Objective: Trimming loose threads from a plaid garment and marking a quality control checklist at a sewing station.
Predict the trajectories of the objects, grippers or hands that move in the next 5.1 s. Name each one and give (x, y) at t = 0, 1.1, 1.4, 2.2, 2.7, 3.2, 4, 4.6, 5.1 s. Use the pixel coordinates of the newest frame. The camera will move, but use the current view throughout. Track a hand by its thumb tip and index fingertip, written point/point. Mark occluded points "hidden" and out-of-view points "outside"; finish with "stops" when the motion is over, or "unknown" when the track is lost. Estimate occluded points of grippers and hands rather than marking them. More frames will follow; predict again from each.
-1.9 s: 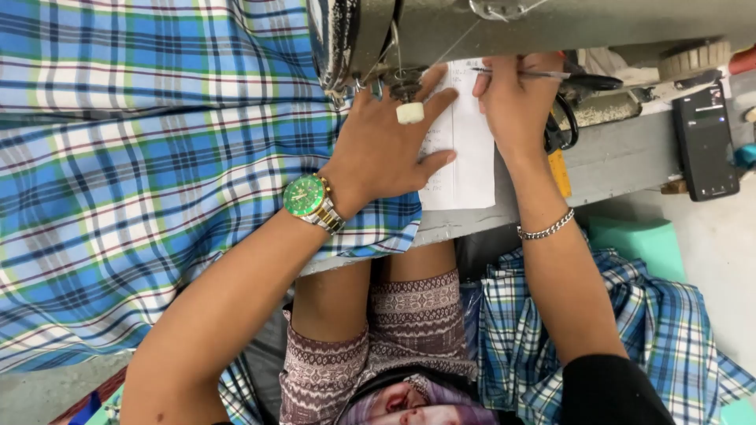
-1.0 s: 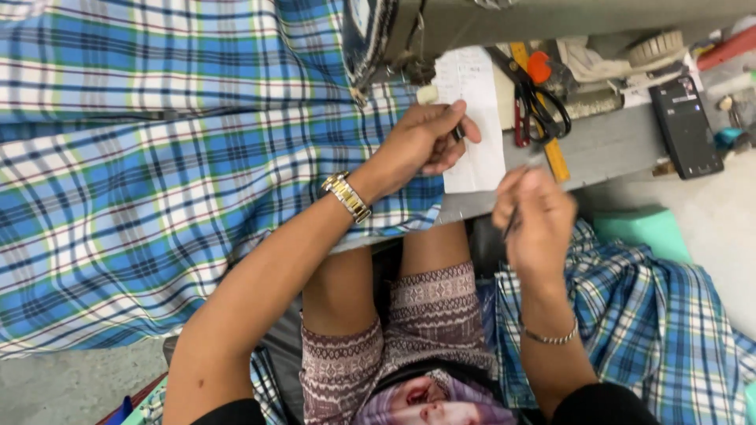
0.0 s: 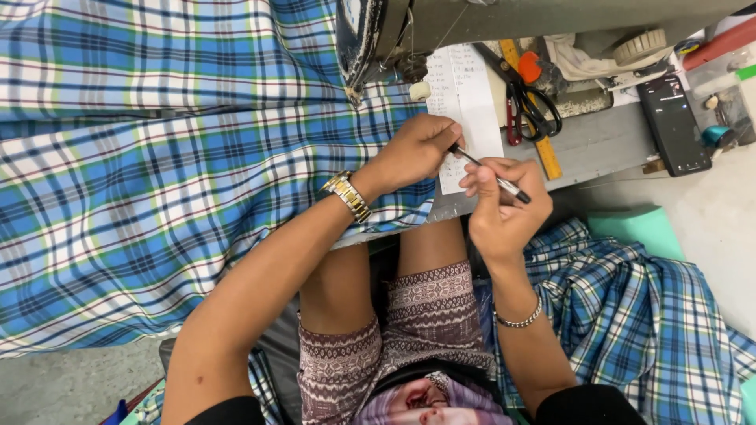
white paper checklist: (463, 113) (463, 113) (471, 122) (474, 168) (478, 174) (469, 180) (475, 156) (501, 207) (568, 163)
left hand: (458, 120)/(461, 156) (435, 114)/(417, 134) (439, 139)/(417, 126) (445, 117)/(425, 138) (465, 155)/(440, 162) (457, 177)/(447, 111) (466, 148)/(470, 164) (488, 207)/(486, 202) (477, 166)/(464, 164)
right hand: (488, 165)/(491, 177) (675, 94)/(666, 100) (473, 108)/(481, 81) (504, 223)/(478, 216) (492, 145)/(502, 134) (451, 174)/(469, 121) (449, 171)/(476, 144) (518, 185)/(494, 202) (563, 152)/(583, 149)

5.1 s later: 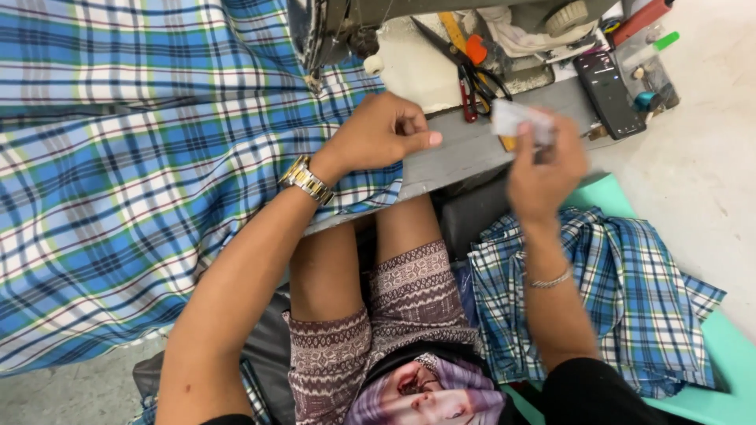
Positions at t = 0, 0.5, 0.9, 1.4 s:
white paper checklist: (520, 122) (576, 109) (583, 105) hidden
left hand: (440, 141)/(427, 142) (429, 130)/(417, 137) (428, 127)/(414, 137) (375, 142)/(371, 162)
right hand: (516, 121)/(534, 117) (575, 122)/(576, 105) (580, 109)/(593, 100) (571, 77)/(573, 78)

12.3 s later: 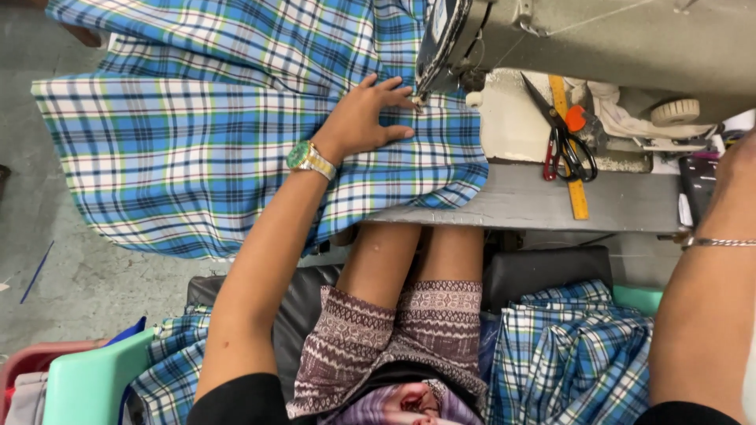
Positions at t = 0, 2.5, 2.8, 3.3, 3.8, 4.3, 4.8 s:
blue plaid garment: (260, 124) (373, 73) (381, 81) (371, 72) (366, 59) (369, 71) (359, 70)
left hand: (414, 134)/(415, 107) (406, 46)/(389, 16) (414, 45)/(412, 31) (394, 50)/(394, 55) (413, 107)/(407, 98) (426, 162)/(423, 162) (425, 135)/(419, 139)
right hand: outside/(751, 101) (441, 128)/(421, 133) (427, 137)/(409, 139) (425, 146)/(413, 140) (423, 144)/(418, 142) (461, 170)/(456, 167) (525, 167)/(534, 159)

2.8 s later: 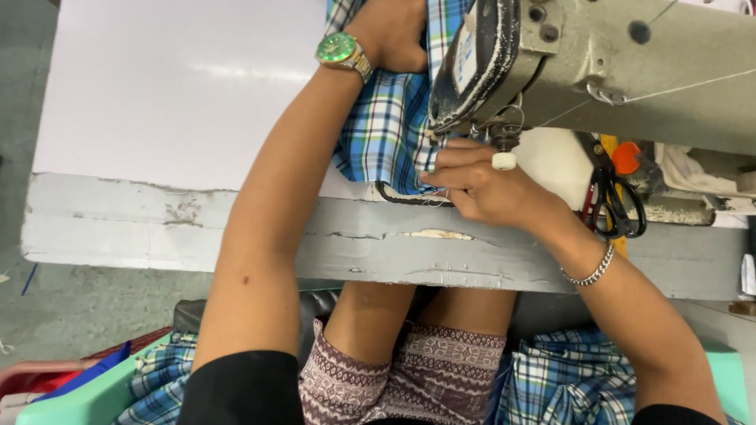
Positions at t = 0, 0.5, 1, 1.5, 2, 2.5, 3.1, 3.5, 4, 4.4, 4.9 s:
blue plaid garment: (387, 100) (375, 93) (369, 82) (371, 101) (357, 105) (356, 102) (350, 96) (353, 103) (356, 100) (355, 109) (367, 125)
red thread snips: (589, 203) (589, 203) (589, 203) (589, 203) (578, 194) (558, 213) (473, 204) (464, 212) (451, 205) (448, 207) (495, 211)
left hand: (432, 46)/(431, 28) (407, 55)/(406, 64) (426, 139)/(419, 126) (437, 211)/(433, 211) (438, 186)/(430, 187) (445, 166)/(423, 177) (444, 178)/(430, 185) (444, 173)/(419, 182) (447, 176)/(425, 179) (450, 182)/(426, 182) (377, 111)/(372, 119)
right hand: (441, 178)/(418, 180) (438, 186)/(424, 180) (435, 199)/(429, 196) (480, 238)/(474, 231) (558, 213)/(570, 206) (549, 228)/(565, 230) (494, 217)/(478, 197) (452, 217)/(461, 214) (443, 212)/(460, 217) (438, 212)/(456, 215) (484, 208)/(495, 205)

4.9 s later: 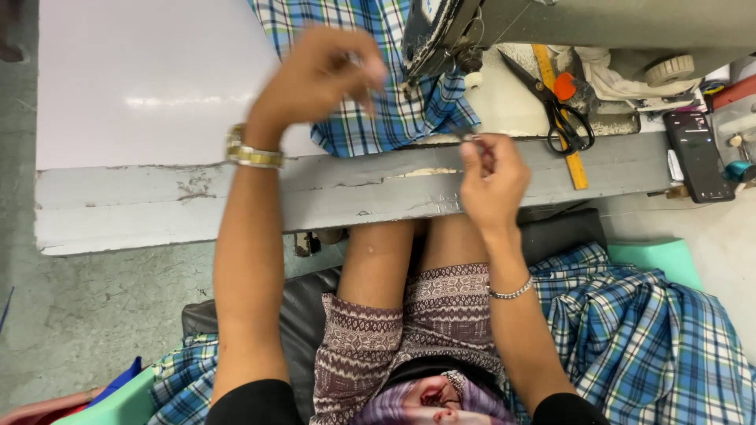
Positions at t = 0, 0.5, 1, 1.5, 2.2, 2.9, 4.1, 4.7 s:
blue plaid garment: (366, 80) (366, 80) (346, 35) (356, 53) (360, 64) (363, 77) stops
red thread snips: (478, 148) (509, 142) (538, 137) stops
left hand: (372, 57)/(367, 70) outside (407, 107)/(390, 85) (414, 131)/(401, 71) (415, 127)/(399, 74) (414, 148)/(400, 67) (417, 121)/(399, 73) (422, 121)/(400, 65)
right hand: (470, 143)/(477, 143) (474, 147)/(509, 103) (442, 134)/(437, 118) (448, 130)/(432, 104) (463, 136)/(451, 141) (444, 138)/(419, 142) (439, 141)/(418, 145) (436, 135)/(417, 138)

